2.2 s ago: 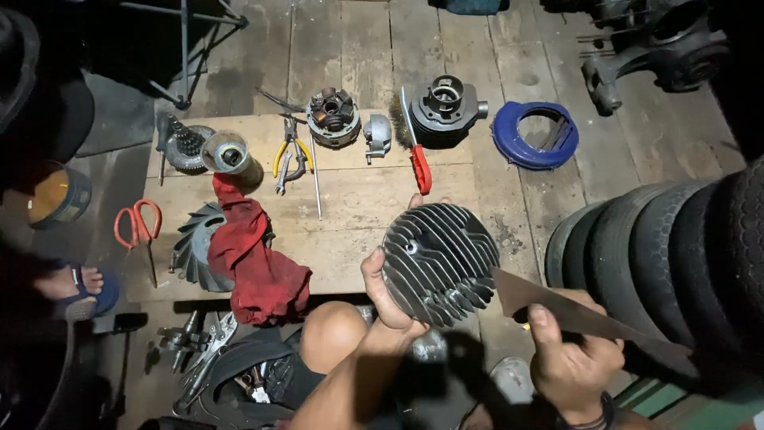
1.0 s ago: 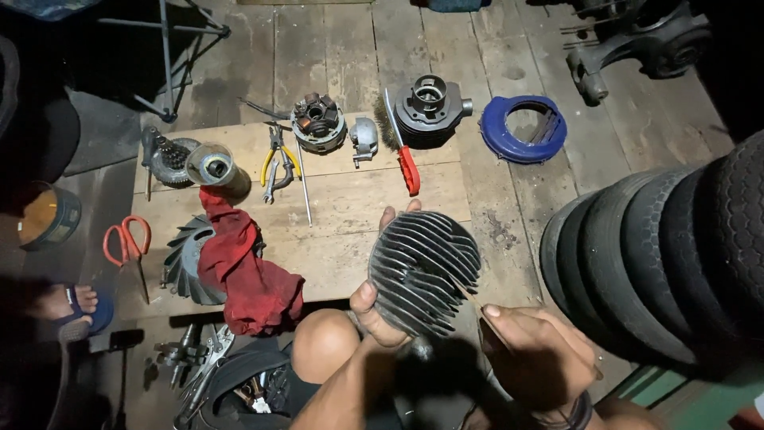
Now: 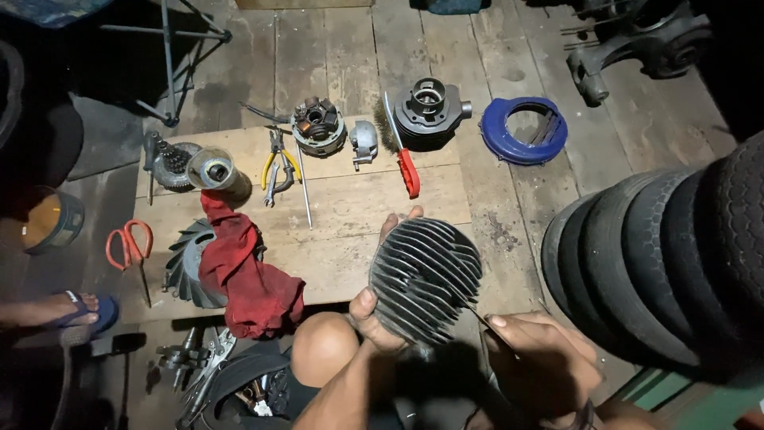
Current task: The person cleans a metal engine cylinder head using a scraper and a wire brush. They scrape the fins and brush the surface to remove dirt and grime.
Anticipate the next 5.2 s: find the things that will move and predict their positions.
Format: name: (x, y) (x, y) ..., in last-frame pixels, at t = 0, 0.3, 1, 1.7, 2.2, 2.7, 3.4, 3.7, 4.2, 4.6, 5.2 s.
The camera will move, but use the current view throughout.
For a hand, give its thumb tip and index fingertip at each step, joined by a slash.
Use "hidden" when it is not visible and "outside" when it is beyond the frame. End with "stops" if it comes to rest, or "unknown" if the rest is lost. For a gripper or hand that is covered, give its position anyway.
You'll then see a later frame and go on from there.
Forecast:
finned metal cylinder head: (425, 279) (424, 280) (430, 282) (432, 282) (434, 283) (440, 284) (445, 288) (449, 292) (441, 290) (435, 294) (435, 288)
rusty flat metal scraper: (483, 320) (480, 318) (472, 312) (503, 335) (490, 336) (480, 316) (488, 306) (511, 313) (574, 307) (616, 301) (606, 281)
left hand: (370, 295)/(396, 218) (373, 296)/(395, 220) (380, 296)/(405, 221) (379, 281)/(410, 219) (383, 286)/(414, 220) (391, 282)/(427, 221) (401, 274)/(439, 224) (402, 273)/(441, 226) (387, 263)/(435, 222) (370, 273)/(425, 223) (376, 269)/(422, 218)
right hand: (496, 337)/(490, 322) (490, 322)/(483, 319) (478, 304)/(474, 311) (511, 343)/(511, 328) (494, 348)/(502, 336) (491, 337)/(490, 316) (496, 298)/(488, 298) (521, 295)/(511, 295) (603, 296)/(587, 283) (664, 299)/(650, 285) (621, 278)/(624, 266)

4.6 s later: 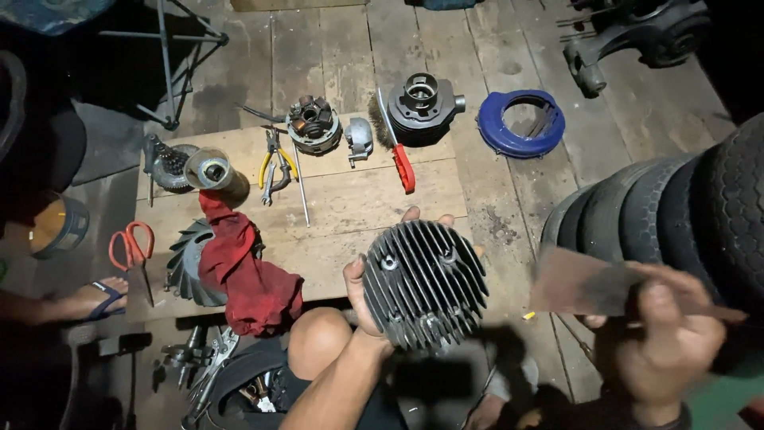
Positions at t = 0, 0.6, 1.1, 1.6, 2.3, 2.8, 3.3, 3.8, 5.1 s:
finned metal cylinder head: (425, 284) (427, 280) (441, 285) (443, 288) (453, 288) (446, 286) (452, 288) (459, 298) (446, 297)
rusty flat metal scraper: (609, 290) (596, 270) (530, 298) (510, 292) (509, 297) (517, 306) (512, 310) (512, 307) (646, 266)
left hand: (360, 265)/(415, 215) (368, 262)/(414, 212) (402, 283)/(426, 223) (411, 289)/(429, 225) (422, 302)/(436, 232) (413, 301)/(425, 231) (422, 310)/(436, 237) (430, 313)/(453, 242) (403, 275)/(452, 237)
right hand: (656, 287)/(643, 274) (611, 266)/(614, 254) (547, 303)/(546, 290) (523, 301)/(526, 291) (525, 303)/(525, 291) (534, 312)/(534, 306) (522, 315)/(527, 309) (533, 312)/(529, 303) (661, 272)/(657, 259)

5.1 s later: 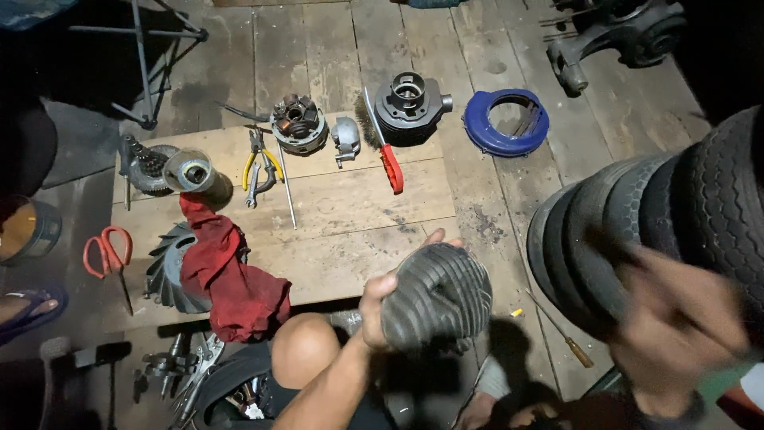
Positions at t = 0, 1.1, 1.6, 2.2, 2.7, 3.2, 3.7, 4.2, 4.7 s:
finned metal cylinder head: (436, 297) (426, 300) (363, 257) (378, 261) (419, 280) (486, 277) (482, 281) (488, 289) (482, 287)
rusty flat metal scraper: (630, 263) (583, 265) (474, 268) (487, 262) (579, 218) (593, 253) (540, 275) (511, 287) (554, 262)
left hand: (392, 277)/(440, 237) (364, 276)/(430, 234) (305, 242)/(340, 227) (325, 239)/(361, 230) (360, 257)/(413, 212) (439, 254)/(481, 216) (450, 286)/(462, 223) (454, 311)/(476, 238) (449, 306)/(466, 234)
right hand: (645, 268)/(642, 255) (607, 266)/(604, 252) (474, 265)/(481, 264) (487, 258)/(490, 253) (576, 220)/(575, 209) (624, 263)/(616, 241) (570, 289)/(561, 281) (539, 298)/(539, 289) (588, 269)/(585, 251)

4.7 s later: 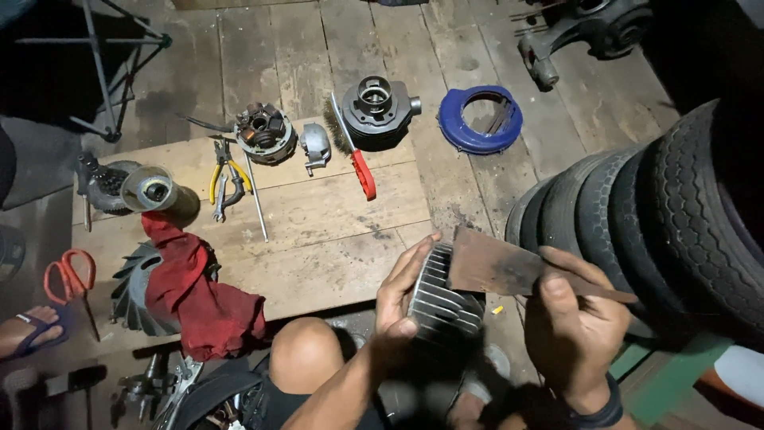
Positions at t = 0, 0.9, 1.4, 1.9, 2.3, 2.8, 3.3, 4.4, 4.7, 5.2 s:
finned metal cylinder head: (445, 301) (388, 278) (388, 280) (390, 288) (398, 289) hidden hidden hidden hidden (410, 302)
rusty flat metal scraper: (519, 270) (552, 251) (577, 204) (559, 239) (484, 313) (465, 314) (456, 314) (470, 310) (457, 306) (451, 301)
left hand: (410, 324)/(430, 244) (339, 292)/(358, 220) (328, 273)/(365, 213) (326, 270)/(380, 218) (339, 280)/(382, 221) unknown
right hand: (552, 277)/(550, 256) (582, 259)/(583, 240) (586, 211)/(584, 197) (579, 242)/(588, 221) (508, 323)/(510, 310) (481, 324)/(481, 319) (465, 320)/(461, 320) (487, 315)/(484, 308) (463, 339)/(471, 333) (462, 300)/(451, 294)

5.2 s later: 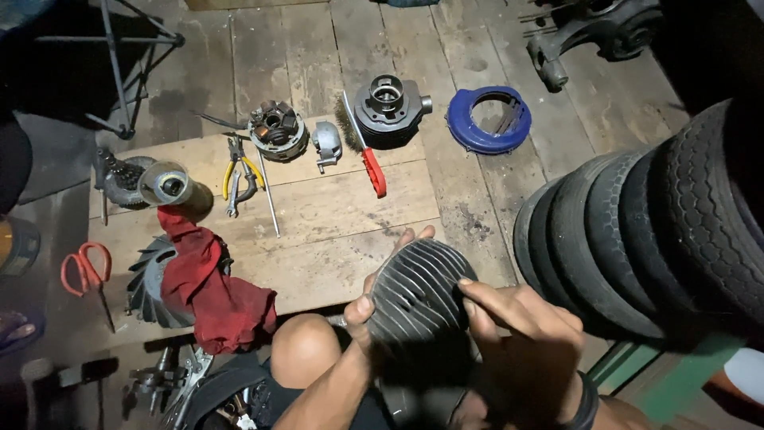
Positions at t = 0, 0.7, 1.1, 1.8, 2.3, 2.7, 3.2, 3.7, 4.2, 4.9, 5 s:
finned metal cylinder head: (423, 299) (420, 301) (425, 309) (431, 318) (435, 328) (429, 324) (409, 309) (398, 291) (288, 271) (314, 270) (317, 271)
rusty flat metal scraper: (463, 296) (470, 306) (483, 310) (468, 309) (480, 332) (484, 318) (575, 311) (543, 263) (418, 222) (454, 234) (454, 213)
left hand: (365, 297)/(404, 231) (369, 304)/(404, 238) (371, 306)/(407, 239) (378, 329)/(422, 255) (355, 353)/(422, 268) (376, 326)/(422, 255) (345, 288)/(406, 237) (338, 273)/(376, 236) (241, 267)/(271, 244) (253, 269)/(279, 254) (256, 269)/(283, 251)
right hand: (474, 296)/(463, 290) (484, 320)/(476, 304) (496, 314)/(488, 306) (480, 316)/(472, 306) (483, 332)/(481, 333) (493, 319)/(487, 311) (603, 313)/(617, 295) (547, 257)/(547, 248) (433, 240)/(417, 223) (464, 226)/(470, 233) (468, 211)/(475, 223)

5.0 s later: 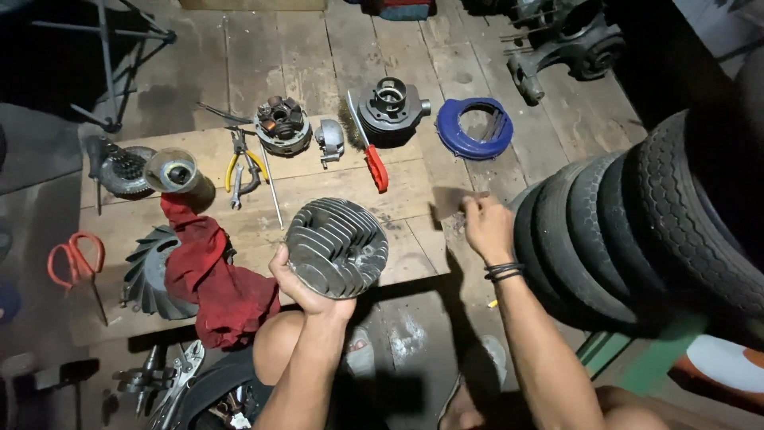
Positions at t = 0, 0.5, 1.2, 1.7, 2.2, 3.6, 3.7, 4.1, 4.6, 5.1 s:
finned metal cylinder head: (337, 248) (341, 249) (384, 257) (434, 260) (397, 238) (376, 243) (377, 245) (378, 242) (436, 216) (433, 215)
rusty flat metal scraper: (457, 203) (436, 191) (414, 185) stops
left hand: (280, 245)/(303, 230) (285, 245)/(309, 229) (333, 237)/(369, 219) (389, 238)/(400, 208) (412, 246)/(378, 223) (381, 251)/(360, 230) (382, 252)/(361, 230) (384, 246)/(363, 224) (440, 217)/(421, 200) (437, 223)/(418, 205)
right hand: (468, 203)/(472, 215) (450, 196)/(442, 199) (443, 232)/(448, 228) (482, 214)/(474, 193) (448, 217)/(452, 212) (398, 263)/(396, 262) (400, 266)/(398, 263) (400, 259)/(399, 256) (455, 234)/(456, 231) (475, 250)/(473, 248)

